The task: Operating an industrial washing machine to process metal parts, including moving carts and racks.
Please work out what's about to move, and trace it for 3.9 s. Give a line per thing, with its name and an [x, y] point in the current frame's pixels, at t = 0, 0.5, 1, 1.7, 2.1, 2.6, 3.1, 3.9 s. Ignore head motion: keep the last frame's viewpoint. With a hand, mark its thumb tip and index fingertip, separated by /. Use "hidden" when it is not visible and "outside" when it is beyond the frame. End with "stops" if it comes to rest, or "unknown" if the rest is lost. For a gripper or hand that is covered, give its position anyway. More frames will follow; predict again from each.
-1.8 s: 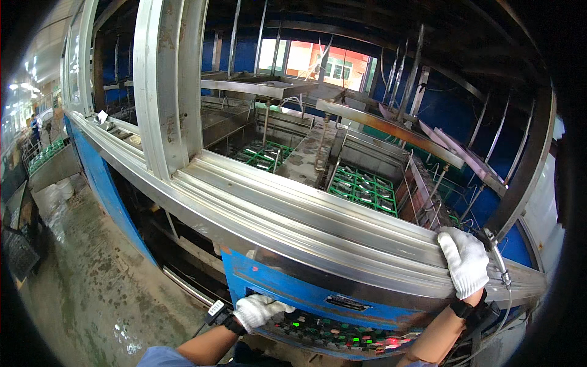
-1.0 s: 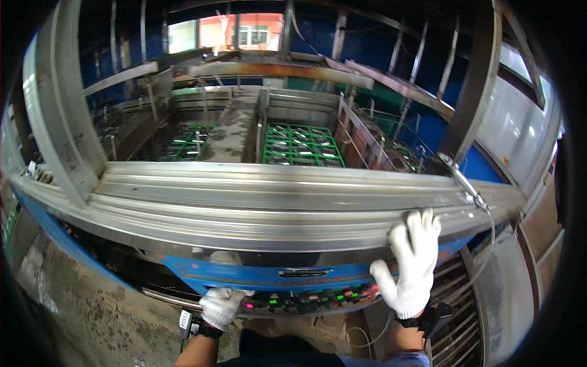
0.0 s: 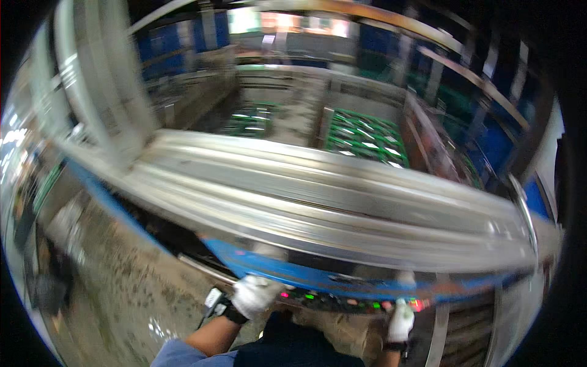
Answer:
left hand: [278, 286]/[280, 283] [289, 278]/[297, 280] [292, 277]/[299, 279] [296, 283]/[293, 283] [296, 282]/[298, 283] [296, 285]/[297, 278] [291, 285]/[295, 283] [291, 286]/[294, 285]
right hand: [401, 300]/[395, 307] [404, 290]/[405, 289] [401, 283]/[403, 282] [401, 285]/[404, 285] [403, 288]/[406, 289] [403, 295]/[407, 293] [399, 300]/[403, 295] [396, 303]/[396, 296]

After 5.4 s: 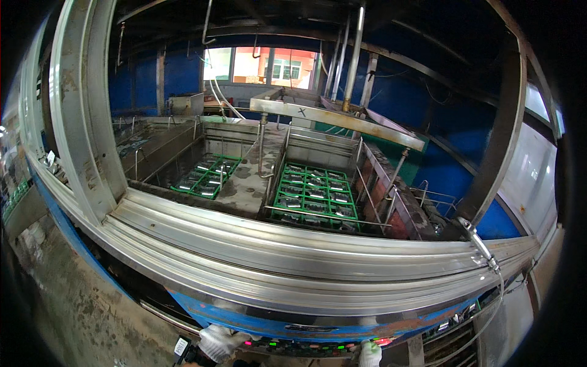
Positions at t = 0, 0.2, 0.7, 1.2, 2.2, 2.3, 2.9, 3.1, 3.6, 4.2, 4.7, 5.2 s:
wire rack of pistons with green dividers: [316, 196] [316, 196] [316, 196] [316, 196] [316, 196] [316, 196] [316, 196] [316, 196] [316, 196] [316, 196] [316, 196] [297, 195]
left hand: [255, 337]/[256, 332] [245, 337]/[244, 334] [245, 337]/[242, 330] [246, 335]/[243, 328] [237, 344]/[232, 339] [235, 346]/[227, 340] [245, 338]/[241, 338] [244, 336]/[242, 336] [150, 299]/[114, 246] [198, 244]/[181, 190] [215, 238]/[189, 193] [215, 237]/[186, 193]
right hand: [350, 347]/[358, 346] [349, 346]/[356, 344] [354, 348]/[356, 349] [360, 353]/[359, 355] [355, 346]/[352, 348] [350, 344]/[348, 346] [355, 336]/[345, 347] [355, 338]/[349, 340] [531, 247]/[530, 230] [295, 150]/[289, 140] [300, 220]/[284, 210] [295, 222]/[296, 214]

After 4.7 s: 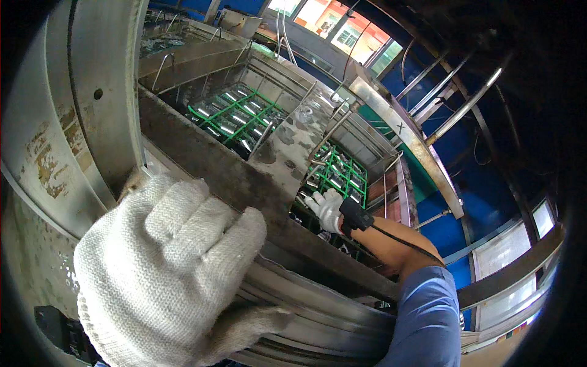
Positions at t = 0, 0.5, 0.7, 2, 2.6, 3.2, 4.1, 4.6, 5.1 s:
metal air blow gun with hose: [457, 330] [457, 330] [457, 330] [457, 330] [457, 330] [457, 330] [457, 330] [481, 318] outside
wire rack of pistons with green dividers: [334, 191] [330, 191] [330, 192] [332, 196] [330, 197] [353, 203] [353, 203] hidden hidden
left hand: [277, 324]/[249, 233] [283, 330]/[243, 232] [280, 333]/[239, 233] [262, 310]/[262, 223] [274, 297]/[253, 223] [276, 310]/[263, 237] outside/[248, 349] outside [329, 342]/[322, 344]
right hand: [319, 217]/[308, 197] [311, 214]/[316, 205] [312, 214]/[317, 208] [328, 207]/[336, 205] [319, 190]/[324, 186] [366, 177]/[368, 174] [456, 338]/[477, 327] [466, 327]/[470, 327] outside

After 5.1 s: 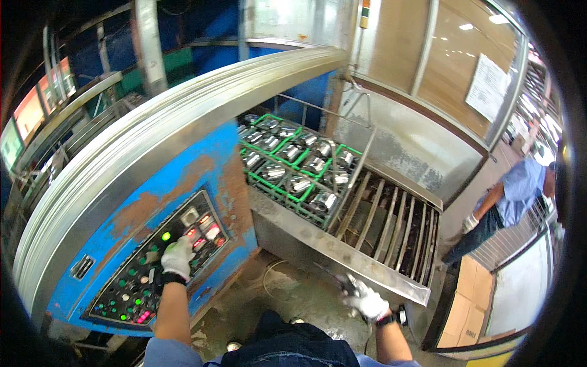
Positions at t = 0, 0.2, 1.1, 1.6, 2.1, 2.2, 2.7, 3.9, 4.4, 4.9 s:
metal air blow gun with hose: [345, 284] [372, 315] hidden hidden hidden hidden [314, 338] [309, 230] [330, 204] [331, 192]
left hand: [184, 238]/[190, 243] [177, 229]/[184, 230] [166, 212]/[167, 218] [165, 204]/[168, 209] [165, 200]/[171, 204] [164, 200]/[171, 204] [147, 204]/[153, 207] [141, 199]/[145, 211] [139, 195]/[143, 207] [144, 209]/[141, 199]
right hand: [343, 303]/[346, 277] [360, 327]/[375, 309] [318, 361]/[319, 361] [313, 351]/[314, 353] [308, 348]/[309, 350] [308, 347]/[308, 350] [313, 342]/[314, 344] [299, 227]/[305, 229] [319, 207]/[321, 212] [320, 189]/[329, 191]

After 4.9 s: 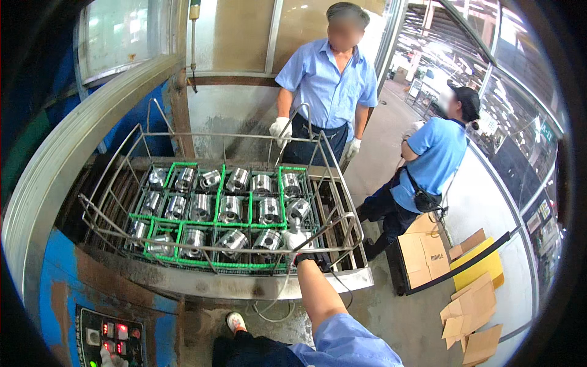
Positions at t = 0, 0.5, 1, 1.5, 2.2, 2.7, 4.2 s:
metal air blow gun with hose: [294, 226] [274, 229] [302, 269] [218, 304] [159, 271] [207, 221] [197, 219]
left hand: [120, 358]/[107, 349] [95, 344]/[100, 346] [84, 339]/[96, 349] [80, 331]/[91, 339] [76, 331]/[83, 338] [77, 333]/[83, 336] [75, 338]/[79, 337]
right hand: [282, 229]/[289, 224] [274, 234]/[276, 232] [297, 272]/[298, 270] [226, 302]/[230, 297] [155, 279]/[165, 270] [205, 219]/[219, 220] [192, 225]/[199, 225]

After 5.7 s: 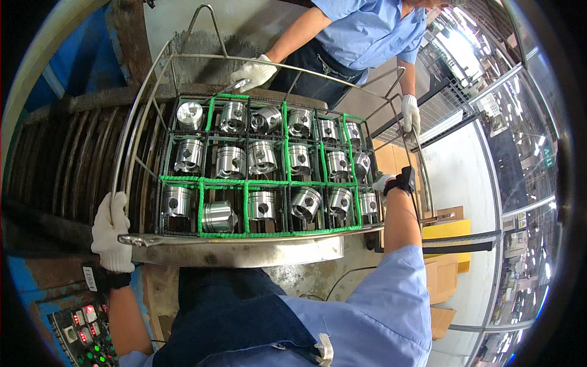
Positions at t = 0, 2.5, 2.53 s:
metal air blow gun with hose: [378, 179] [359, 213] [367, 214]
wire rack of pistons with green dividers: [266, 167] [216, 186] [216, 181]
left hand: [116, 199]/[119, 198] [120, 207]/[108, 197] [117, 210]/[103, 198]
right hand: [387, 178]/[394, 172] [351, 224]/[357, 222] [360, 223]/[367, 227]

